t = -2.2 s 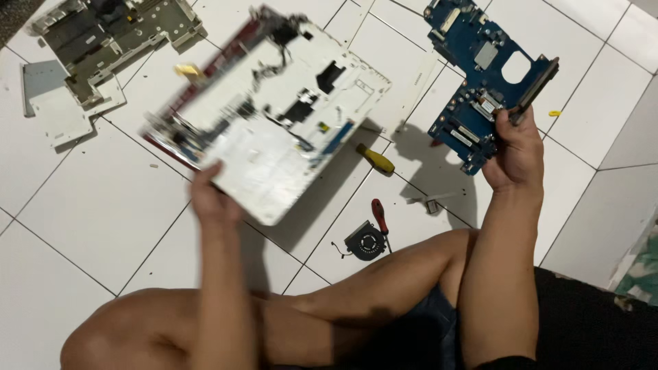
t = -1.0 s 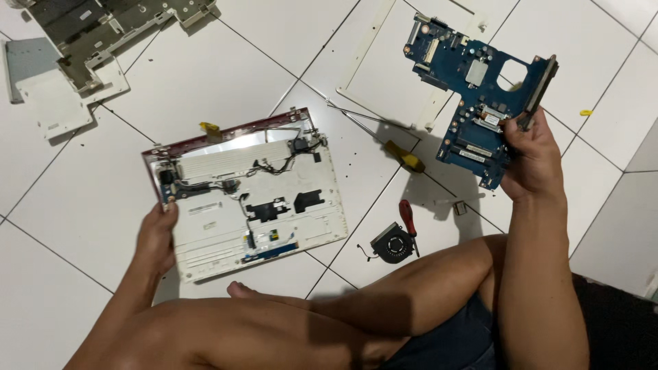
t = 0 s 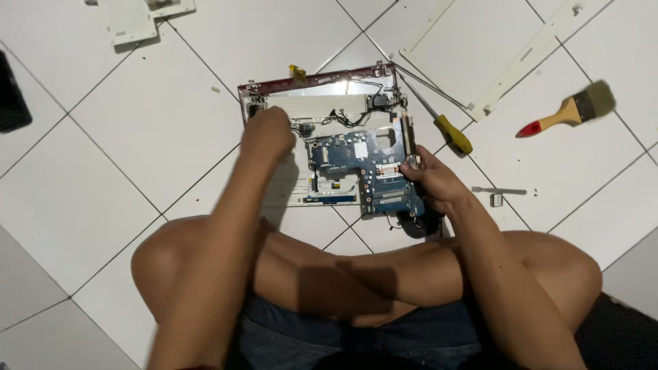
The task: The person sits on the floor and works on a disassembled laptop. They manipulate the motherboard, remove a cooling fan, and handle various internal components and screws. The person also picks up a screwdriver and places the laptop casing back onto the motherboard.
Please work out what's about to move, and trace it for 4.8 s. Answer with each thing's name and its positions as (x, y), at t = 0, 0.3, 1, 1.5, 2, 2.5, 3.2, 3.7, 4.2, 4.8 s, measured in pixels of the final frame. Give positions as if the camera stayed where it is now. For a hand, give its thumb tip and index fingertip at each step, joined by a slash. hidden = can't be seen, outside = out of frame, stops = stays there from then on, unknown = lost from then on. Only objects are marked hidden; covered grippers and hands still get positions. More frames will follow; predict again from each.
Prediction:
blue motherboard: (374, 164) (381, 162) (377, 153) (383, 146) (371, 148) (366, 147) stops
left hand: (285, 140)/(282, 138) (296, 138)/(305, 135) (304, 129)/(308, 117) (305, 131)/(304, 129) (300, 139)/(294, 140) (300, 141)/(293, 135) (301, 131)/(297, 129) (299, 132)/(302, 118) stops
right hand: (403, 168)/(407, 148) (407, 166)/(410, 147) (402, 154)/(405, 139) (409, 153)/(413, 136) (396, 157)/(399, 140) (387, 153)/(390, 138) (380, 154)/(397, 146) (389, 162)/(405, 149) (398, 160)/(405, 150) (398, 155)/(409, 146)

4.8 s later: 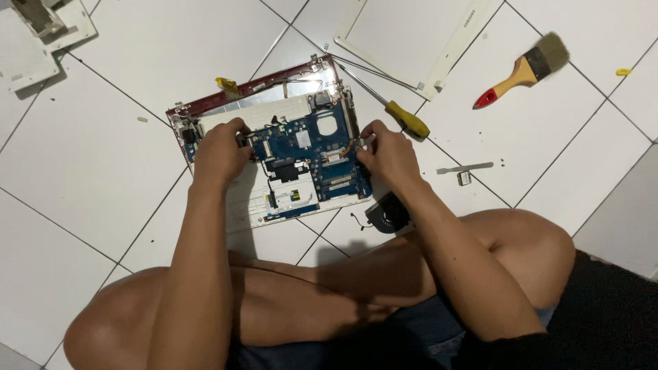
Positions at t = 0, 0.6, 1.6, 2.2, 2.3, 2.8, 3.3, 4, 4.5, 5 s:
blue motherboard: (317, 151) (318, 153) (317, 156) (317, 157) (316, 157) (316, 156) (319, 159) (321, 163) stops
left hand: (247, 151)/(248, 135) (249, 150)/(249, 136) (249, 149)/(251, 134) (250, 150)/(253, 136) (250, 150)/(254, 136) (268, 133)/(279, 121) (279, 125)/(283, 127) (290, 120)/(294, 124) (289, 109)/(294, 114) (290, 145)/(289, 124)
right hand: (357, 155)/(366, 142) (360, 157)/(365, 143) (344, 169)/(345, 127) (348, 167)/(344, 128) (345, 167)/(345, 128) (346, 168)/(335, 141) (348, 169)/(338, 145) (339, 184)/(341, 150) (342, 185)/(340, 154) (345, 183)/(340, 149)

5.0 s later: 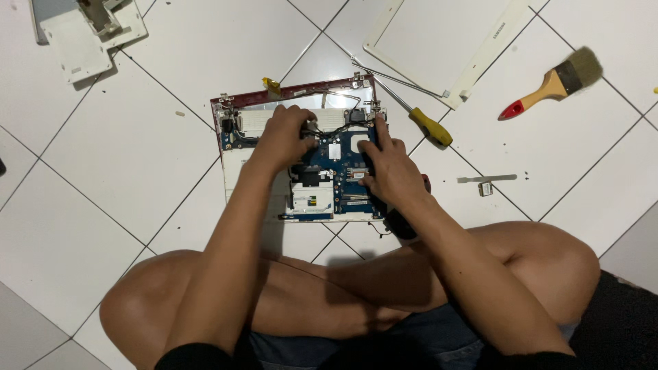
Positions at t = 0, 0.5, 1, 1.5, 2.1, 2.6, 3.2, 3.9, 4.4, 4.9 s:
left hand: (313, 144)/(314, 124) (273, 145)/(281, 137) (271, 150)/(280, 134) (267, 143)/(278, 131) (267, 150)/(262, 153) (271, 152)/(278, 142) (273, 154)/(275, 144) (276, 155)/(279, 143) (285, 159)/(280, 146) (281, 160)/(279, 150)
right hand: (364, 184)/(361, 151) (363, 183)/(356, 144) (364, 182)/(357, 143) (346, 201)/(360, 154) (352, 188)/(366, 155) (352, 186)/(367, 155) (349, 184)/(357, 150) (349, 181)/(362, 139) (373, 158)/(384, 115) (377, 161)/(380, 123)

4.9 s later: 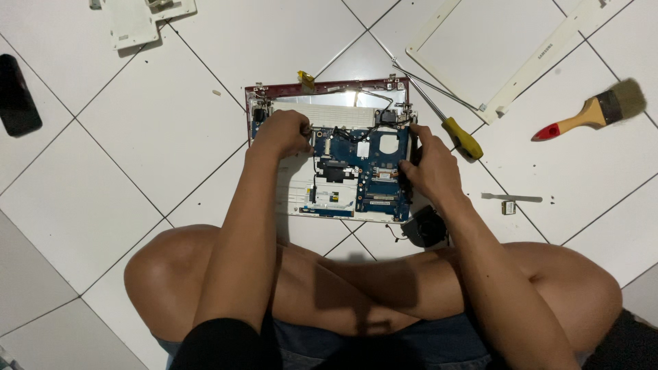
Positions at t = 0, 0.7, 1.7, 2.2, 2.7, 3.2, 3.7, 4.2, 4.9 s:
right hand: (405, 164)/(413, 128) (405, 164)/(413, 129) (398, 168)/(421, 134) (325, 171)/(325, 124) (327, 171)/(327, 122) (325, 164)/(328, 114) (327, 170)/(329, 120) (325, 173)/(326, 125) (329, 171)/(331, 124)

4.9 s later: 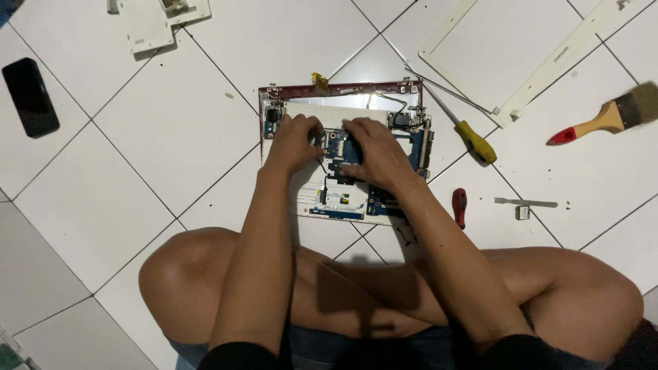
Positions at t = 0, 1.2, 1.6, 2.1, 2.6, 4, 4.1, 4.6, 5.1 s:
blue motherboard: (380, 162) (382, 163) (379, 163) (378, 163) (395, 169) stops
flat metal pry tool: (525, 201) (525, 201) (525, 201) (525, 201) (525, 201) (538, 153) (534, 150) (508, 156) (568, 125)
left hand: (324, 155)/(319, 141) (322, 153)/(325, 128) (319, 145)/(322, 127) (332, 151)/(318, 142) (331, 146)/(310, 144) (333, 150)/(313, 148) (332, 151)/(313, 148) (331, 142)/(316, 142) (321, 143)/(315, 151)
right hand: (341, 174)/(344, 127) (348, 173)/(353, 131) (349, 175)/(352, 133) (342, 171)/(348, 130) (404, 185)/(404, 150) (542, 152)/(551, 118) (550, 134)/(552, 112) (560, 110)/(548, 119) (590, 100)/(572, 109)

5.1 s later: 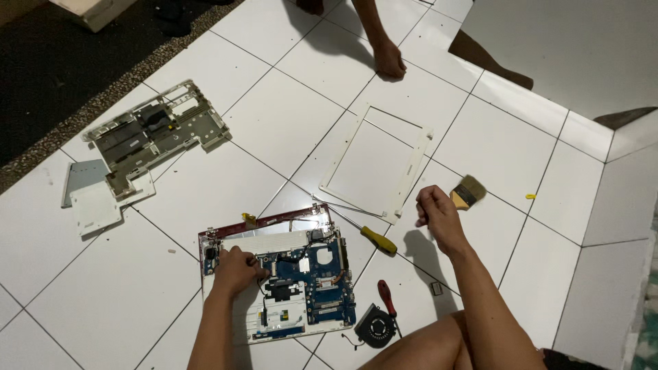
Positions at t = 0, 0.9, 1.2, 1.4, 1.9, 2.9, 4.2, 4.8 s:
flat metal pry tool: (423, 211) hidden hidden hidden (406, 245) hidden (336, 269) (337, 270)
left hand: (258, 267)/(254, 275) (260, 265)/(257, 270) (261, 266)/(257, 270) (262, 266)/(257, 270) (266, 266)/(251, 270) (279, 262)/(270, 261) (276, 261)/(270, 264) (275, 256)/(268, 255)
right hand: (424, 193)/(419, 200) (423, 191)/(411, 201) (420, 191)/(416, 208) (420, 190)/(418, 212) (409, 242)/(407, 245) (361, 256)/(361, 259) (346, 271)/(350, 274) (346, 267)/(350, 270)

